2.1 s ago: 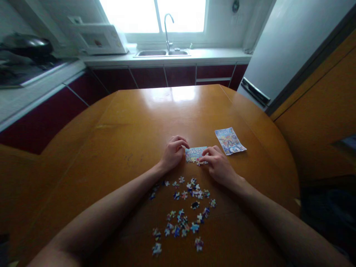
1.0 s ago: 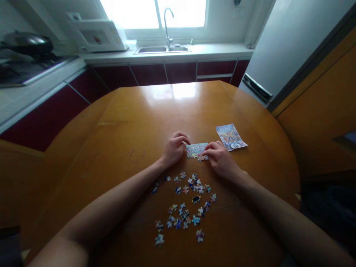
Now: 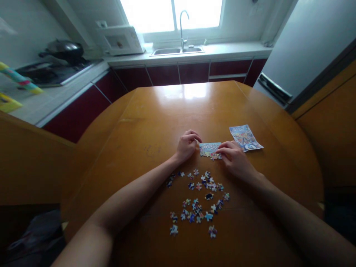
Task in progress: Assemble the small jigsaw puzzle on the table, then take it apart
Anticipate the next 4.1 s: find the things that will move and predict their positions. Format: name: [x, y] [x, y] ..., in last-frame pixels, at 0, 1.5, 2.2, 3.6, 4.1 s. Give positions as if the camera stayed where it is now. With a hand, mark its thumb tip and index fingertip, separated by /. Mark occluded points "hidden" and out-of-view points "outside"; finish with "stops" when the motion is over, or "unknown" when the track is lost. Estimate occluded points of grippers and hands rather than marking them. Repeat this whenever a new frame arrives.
dark multicolored puzzle piece: [174, 217] [174, 217] hidden [201, 163] [201, 163]
left hand: [193, 142]/[201, 144] [170, 218]/[176, 218] [180, 191]/[182, 192] [194, 139]/[194, 150] [187, 132]/[191, 143]
right hand: [221, 153]/[215, 156] [227, 148]/[222, 150] [229, 146]/[224, 148] [220, 163]/[213, 164] [218, 164]/[211, 164]

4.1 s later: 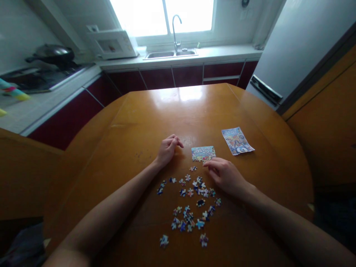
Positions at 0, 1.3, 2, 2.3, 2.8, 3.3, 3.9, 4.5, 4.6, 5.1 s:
right hand: [210, 170]/[203, 170] [192, 220]/[199, 222] [194, 225]/[201, 220] [193, 210]/[199, 210] [194, 186]/[195, 191] [194, 186]/[193, 189] [179, 208]/[184, 207] [180, 210]/[182, 208] [180, 211]/[183, 210] [181, 208]/[183, 211]

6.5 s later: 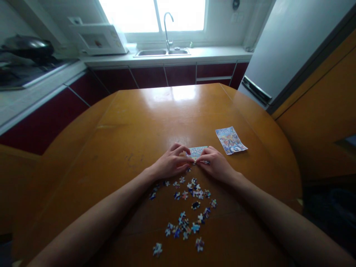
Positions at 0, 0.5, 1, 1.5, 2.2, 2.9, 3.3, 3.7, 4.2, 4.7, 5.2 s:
left hand: [189, 166]/[195, 163] [189, 166]/[195, 165] [189, 165]/[194, 165] [189, 165]/[195, 164] [188, 165]/[194, 163] [187, 165]/[195, 164] [182, 154]/[189, 155] [175, 147]/[182, 149] [176, 147]/[182, 151] [177, 148]/[181, 154] [187, 169]/[190, 175]
right hand: [198, 163]/[196, 165] [198, 163]/[196, 165] [198, 163]/[197, 166] [198, 163]/[196, 166] [202, 157]/[198, 159] [200, 163]/[193, 166] [202, 160]/[195, 162] [199, 163]/[192, 166] [203, 160]/[195, 164] [192, 185]/[197, 184] [195, 183]/[196, 183]

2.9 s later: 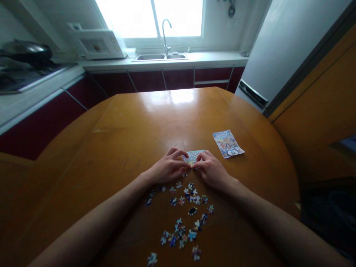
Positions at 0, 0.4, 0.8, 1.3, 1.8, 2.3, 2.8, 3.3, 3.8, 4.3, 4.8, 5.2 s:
dark multicolored puzzle piece: [185, 175] [185, 175] [185, 175] [185, 175] [185, 175] [183, 180] [181, 185] stops
blue and white puzzle piece: [191, 185] [191, 185] [191, 185] [191, 185] [190, 186] [190, 186] [190, 177] [192, 168] [190, 167] [186, 167] stops
left hand: [184, 169]/[192, 169] [179, 158]/[186, 160] [172, 151]/[179, 154] [173, 152]/[179, 155] [174, 153]/[178, 158] [184, 173]/[187, 180] [183, 170]/[189, 175] [188, 174]/[191, 172] [187, 175]/[189, 176] [185, 170]/[185, 170] stops
right hand: [197, 167]/[190, 170] [199, 164]/[192, 167] [196, 167]/[189, 170] [200, 165]/[192, 168] [189, 190]/[194, 189] [192, 188]/[193, 188] [195, 177]/[192, 181] [193, 168]/[192, 166] [190, 170]/[190, 166] [200, 160]/[197, 161] stops

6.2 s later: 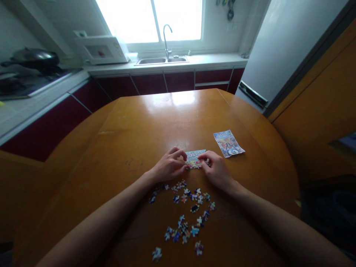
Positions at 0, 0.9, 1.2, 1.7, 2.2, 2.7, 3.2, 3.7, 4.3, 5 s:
left hand: [188, 168]/[190, 170] [185, 165]/[186, 167] [187, 168]/[187, 171] [188, 167]/[187, 171] [181, 155]/[183, 163] [181, 155]/[182, 164] [181, 154]/[182, 164] [181, 154]/[182, 164] [178, 150]/[180, 160] [177, 150]/[180, 160]
right hand: [202, 161]/[198, 161] [207, 156]/[201, 155] [209, 154]/[204, 154] [208, 156]/[202, 157] [207, 158]/[201, 158] [208, 157]/[202, 158] [208, 157]/[202, 158] [207, 158]/[202, 159] stops

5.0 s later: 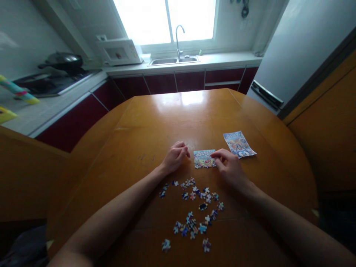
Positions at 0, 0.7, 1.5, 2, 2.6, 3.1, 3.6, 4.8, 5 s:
pale pinkish puzzle piece: [184, 185] [184, 185] [184, 185] [185, 184] [198, 168] stops
left hand: [188, 147]/[189, 158] [193, 178]/[190, 177] [181, 183]/[181, 186] [180, 182]/[181, 187] [196, 167]/[196, 169] [197, 171]/[197, 172] [197, 172]/[196, 172] [193, 166]/[194, 169] [194, 169]/[195, 173]
right hand: [215, 158]/[211, 159] [216, 158]/[211, 158] [217, 156]/[212, 158] [215, 158]/[211, 159] [214, 158]/[210, 160] [207, 169]/[200, 171] [204, 171]/[198, 173] [217, 158]/[210, 159] [219, 156]/[212, 158]

